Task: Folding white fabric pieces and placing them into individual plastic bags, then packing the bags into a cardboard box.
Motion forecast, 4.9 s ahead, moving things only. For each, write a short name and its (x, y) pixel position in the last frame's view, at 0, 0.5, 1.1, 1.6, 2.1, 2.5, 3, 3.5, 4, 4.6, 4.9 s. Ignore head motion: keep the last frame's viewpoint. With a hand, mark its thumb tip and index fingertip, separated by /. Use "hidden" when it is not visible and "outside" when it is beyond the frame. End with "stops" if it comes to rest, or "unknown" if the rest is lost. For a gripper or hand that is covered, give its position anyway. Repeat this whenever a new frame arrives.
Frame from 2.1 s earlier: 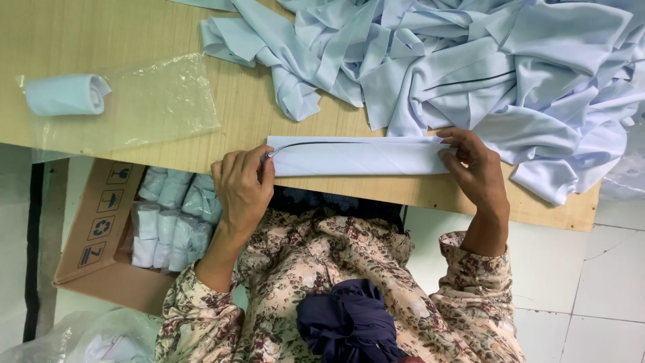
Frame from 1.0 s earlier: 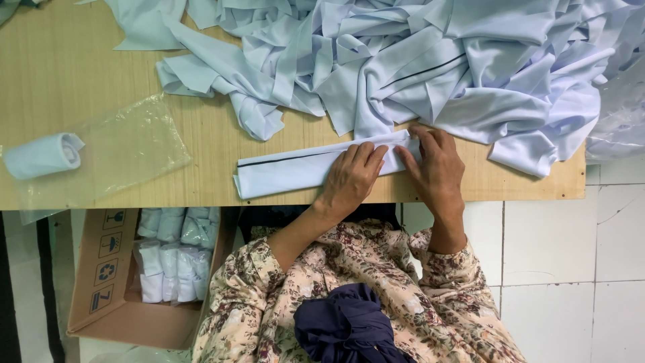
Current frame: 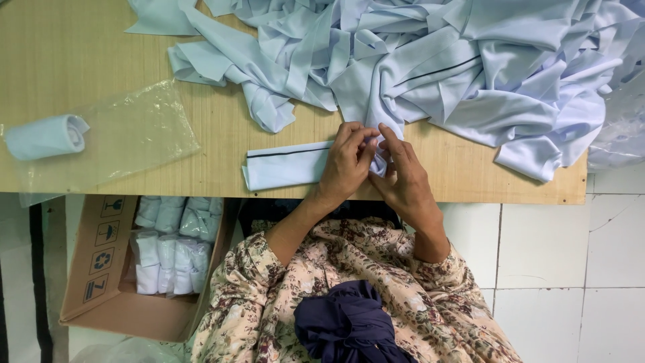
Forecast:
folded white fabric strip with dark stripe: (317, 163) (318, 163) (317, 164) (308, 163) (308, 162) (344, 157) (334, 160) (326, 168) stops
left hand: (375, 139)/(378, 131) (375, 150)/(379, 131) (370, 146)/(373, 135) (368, 136)/(371, 128) (354, 127)/(367, 118) (345, 127)/(351, 116) (323, 160)/(324, 142) (324, 152)/(318, 135) (328, 139)/(322, 144) (323, 143)/(322, 128) (327, 156)/(323, 145)
right hand: (371, 169)/(383, 125) (371, 171)/(388, 140) (371, 167)/(389, 152) (369, 173)/(362, 160) (354, 169)/(374, 146) (353, 167)/(372, 139) (361, 153)/(343, 132) (350, 174)/(337, 152) (345, 175)/(347, 150) (347, 155)/(352, 122) (349, 150)/(344, 117)

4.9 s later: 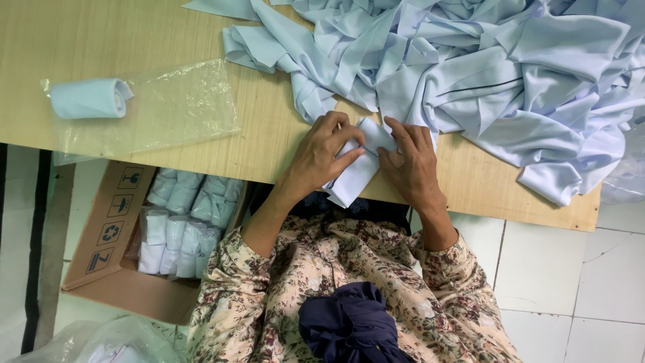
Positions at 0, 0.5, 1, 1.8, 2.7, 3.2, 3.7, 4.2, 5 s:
folded white fabric strip with dark stripe: (363, 159) (360, 160) (360, 162) (364, 157) (365, 159) (378, 162) (352, 174) (348, 168) (315, 144)
clear plastic bag: (146, 109) (146, 109) (146, 109) (146, 109) (146, 109) (146, 109) (146, 109) (161, 108) (212, 139)
white fabric roll: (90, 99) (90, 99) (90, 99) (90, 99) (90, 99) (90, 99) (90, 99) (110, 93) (176, 130)
left hand: (363, 151)/(362, 139) (351, 161)/(349, 158) (347, 163)/(342, 161) (350, 152)/(352, 145) (365, 170)/(366, 139) (358, 171)/(372, 157) (300, 143)/(298, 133) (233, 120)/(229, 119) (288, 149)/(283, 151)
right hand: (382, 148)/(386, 115) (378, 158)/(364, 146) (365, 165)/(369, 142) (376, 163)/(370, 145) (378, 170)/(371, 145) (378, 179)/(379, 149) (365, 181)/(360, 173) (365, 182)/(358, 169) (329, 153)/(326, 133)

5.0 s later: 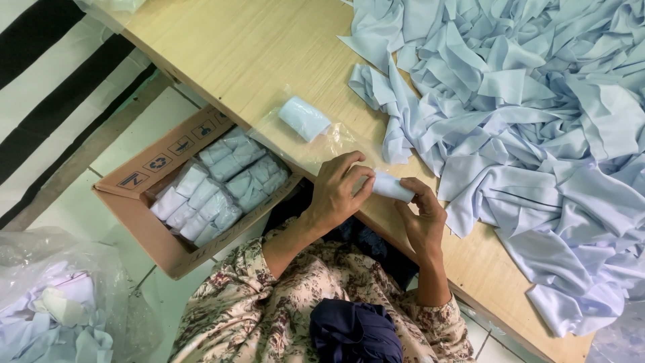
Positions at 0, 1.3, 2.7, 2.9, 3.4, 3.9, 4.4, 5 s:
folded white fabric strip with dark stripe: (387, 186) (363, 153) (347, 157) (342, 159) (339, 143) (336, 150) (337, 142) (333, 143)
left hand: (373, 176)/(370, 175) (388, 184)/(395, 176) (343, 172)/(315, 140) (344, 172)/(322, 133) (329, 158)/(307, 137) (333, 159)/(330, 148) (334, 159)/(338, 156) (344, 160)/(351, 157)
right hand: (393, 198)/(402, 181) (382, 170)/(385, 161) (360, 167)/(360, 151) (358, 164)/(356, 151) (351, 146)/(357, 145) (347, 154)/(352, 156) (347, 150)/(353, 138) (347, 155)/(347, 143)

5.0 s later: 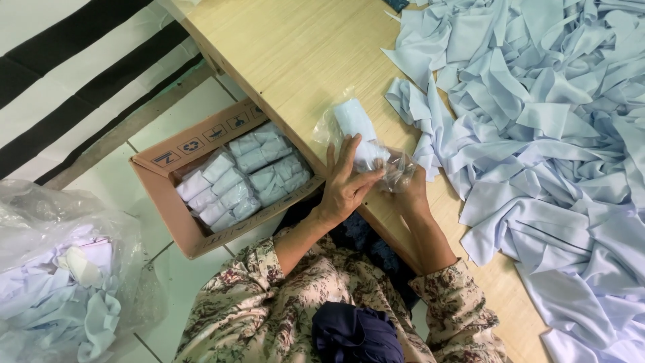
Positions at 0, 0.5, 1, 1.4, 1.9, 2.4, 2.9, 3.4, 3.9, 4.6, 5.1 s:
folded white fabric strip with dark stripe: (369, 154) (360, 153) (342, 141) (335, 131) (328, 126) (327, 117) (321, 112) (311, 111) (305, 107) (286, 86) (302, 106)
clear plastic bag: (363, 144) (357, 145) (348, 140) (348, 135) (345, 135) (345, 133) (348, 137) (352, 143) (346, 145) (331, 108) (337, 124)
white fabric roll: (354, 120) (354, 119) (352, 116) (353, 111) (350, 113) (351, 111) (347, 105) (337, 103) (331, 99) (303, 66) (317, 85)
left hand: (377, 173)/(385, 171) (374, 175)/(384, 169) (369, 189)/(364, 165) (355, 181)/(362, 171) (358, 185)/(371, 185) (346, 131)/(354, 112) (358, 138)/(362, 112) (374, 152)/(378, 121) (368, 152)/(374, 120) (365, 113)/(363, 87) (514, 192)/(553, 174)
right hand: (381, 169)/(382, 157) (360, 179)/(367, 162) (364, 172)/(363, 168) (371, 159)/(377, 159) (377, 154)/(379, 153) (379, 151)/(378, 151) (382, 163)/(382, 155) (401, 188)/(396, 191) (437, 181)/(449, 159) (531, 177)/(540, 172) (547, 194)/(554, 189)

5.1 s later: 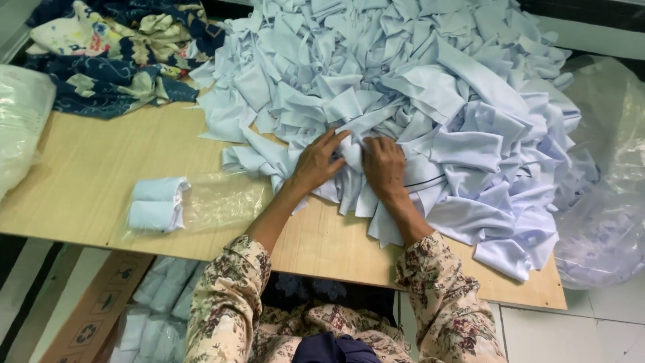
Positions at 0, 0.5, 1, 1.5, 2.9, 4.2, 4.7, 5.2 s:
wide tapered white fabric piece: hidden hidden hidden (433, 184) (405, 181) (376, 271) (374, 231) (374, 229)
long white fabric piece with dark stripe: (423, 184) (423, 184) (461, 164) hidden hidden hidden (447, 172) (417, 157)
left hand: (344, 161)/(350, 132) (328, 149)/(336, 140) (327, 148)/(349, 129) (375, 191)/(381, 158) (378, 183)/(370, 167) (290, 251)/(293, 250) (304, 218)/(302, 207) (336, 201)/(337, 191)
right hand: (365, 145)/(364, 140) (375, 142)/(373, 138) (428, 142)/(427, 126) (374, 176)/(371, 163) (414, 163)/(408, 148) (480, 261)/(462, 258) (440, 199)/(438, 192) (434, 133)/(437, 123)

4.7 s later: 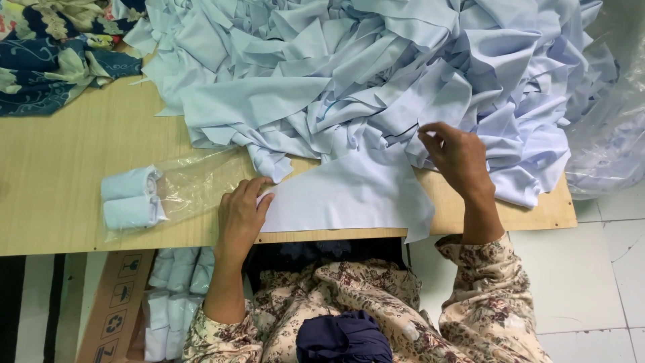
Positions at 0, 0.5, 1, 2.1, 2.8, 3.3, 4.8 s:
wide tapered white fabric piece: (350, 197) (331, 205) stops
long white fabric piece with dark stripe: (428, 106) (389, 96) (358, 55) (349, 109) (340, 114) (354, 93) (300, 171)
left hand: (273, 194)/(269, 182) (300, 172)/(299, 159) (331, 115)/(333, 104) (265, 120)/(263, 128) (301, 144)/(286, 120) (273, 109)/(271, 112) (166, 145)/(154, 144)
right hand: (423, 140)/(421, 132) (404, 61)/(405, 48) (394, 10)/outside (405, 83)/(402, 74) (382, 108)/(380, 77) (418, 40)/(414, 34) (429, 140)/(436, 122)

